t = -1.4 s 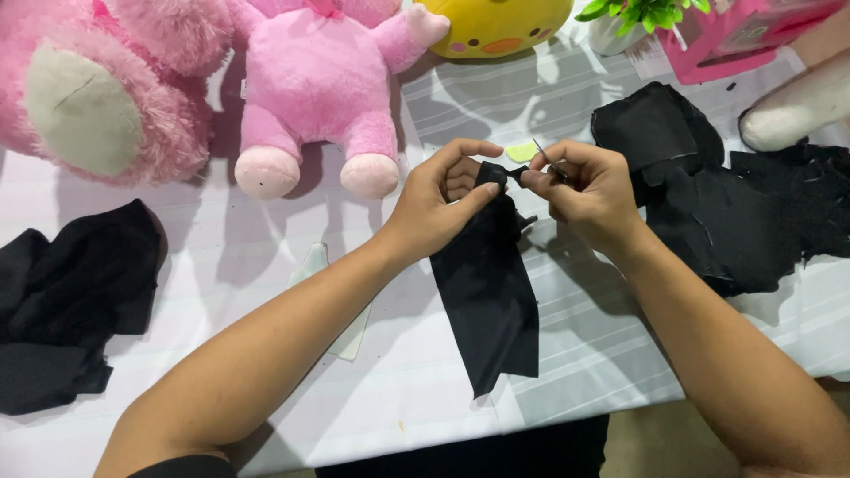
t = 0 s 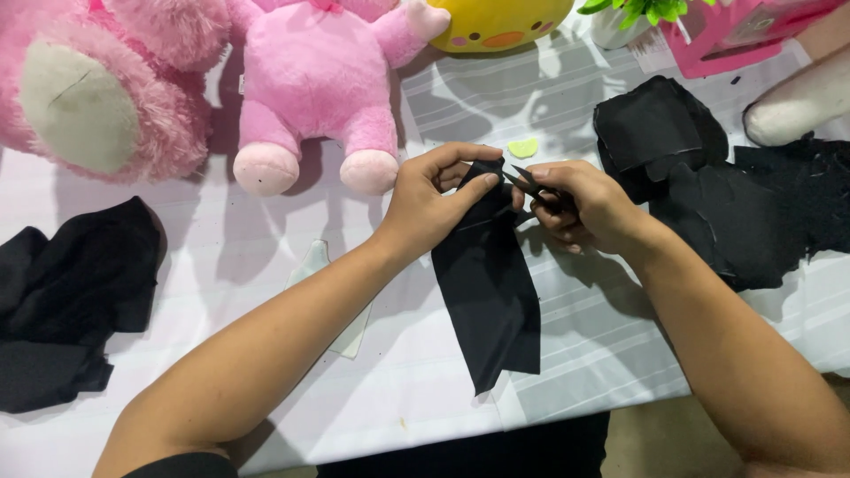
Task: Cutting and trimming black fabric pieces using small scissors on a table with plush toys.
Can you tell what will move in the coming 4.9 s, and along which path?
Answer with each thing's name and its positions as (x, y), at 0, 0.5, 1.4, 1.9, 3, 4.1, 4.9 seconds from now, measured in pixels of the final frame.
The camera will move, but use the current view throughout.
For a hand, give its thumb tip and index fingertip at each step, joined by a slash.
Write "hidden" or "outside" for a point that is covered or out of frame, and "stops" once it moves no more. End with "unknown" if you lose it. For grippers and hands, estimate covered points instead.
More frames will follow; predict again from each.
left hand: (493, 173)/(501, 144) (490, 181)/(495, 148) (492, 188)/(497, 150) (494, 192)/(499, 151) (494, 189)/(498, 147) (490, 185)/(497, 145) (491, 193)/(505, 147)
right hand: (539, 174)/(518, 209) (533, 166)/(524, 204) (519, 171)/(529, 207) (518, 171)/(520, 205) (520, 173)/(518, 205) (529, 172)/(520, 211) (528, 169)/(523, 209)

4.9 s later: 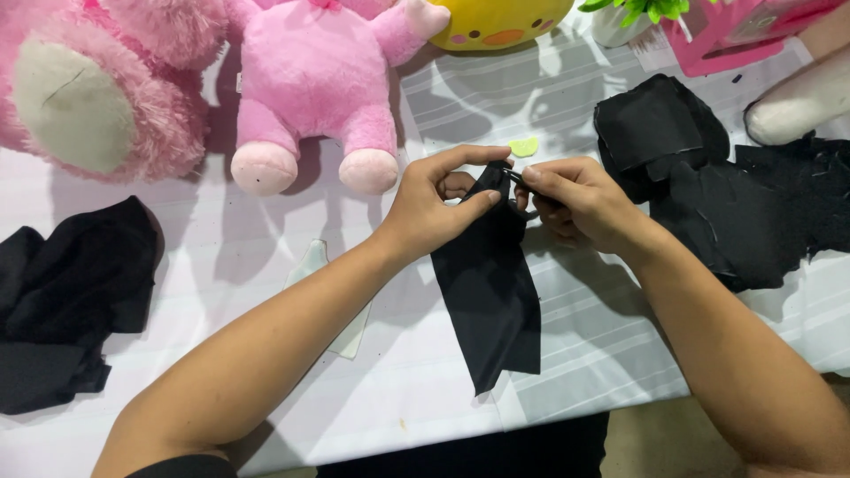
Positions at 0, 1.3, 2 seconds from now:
small black thread snips: (531, 189) (530, 190) (539, 172)
right hand: (529, 169)/(523, 209) (519, 173)/(522, 213) (517, 178)/(516, 183)

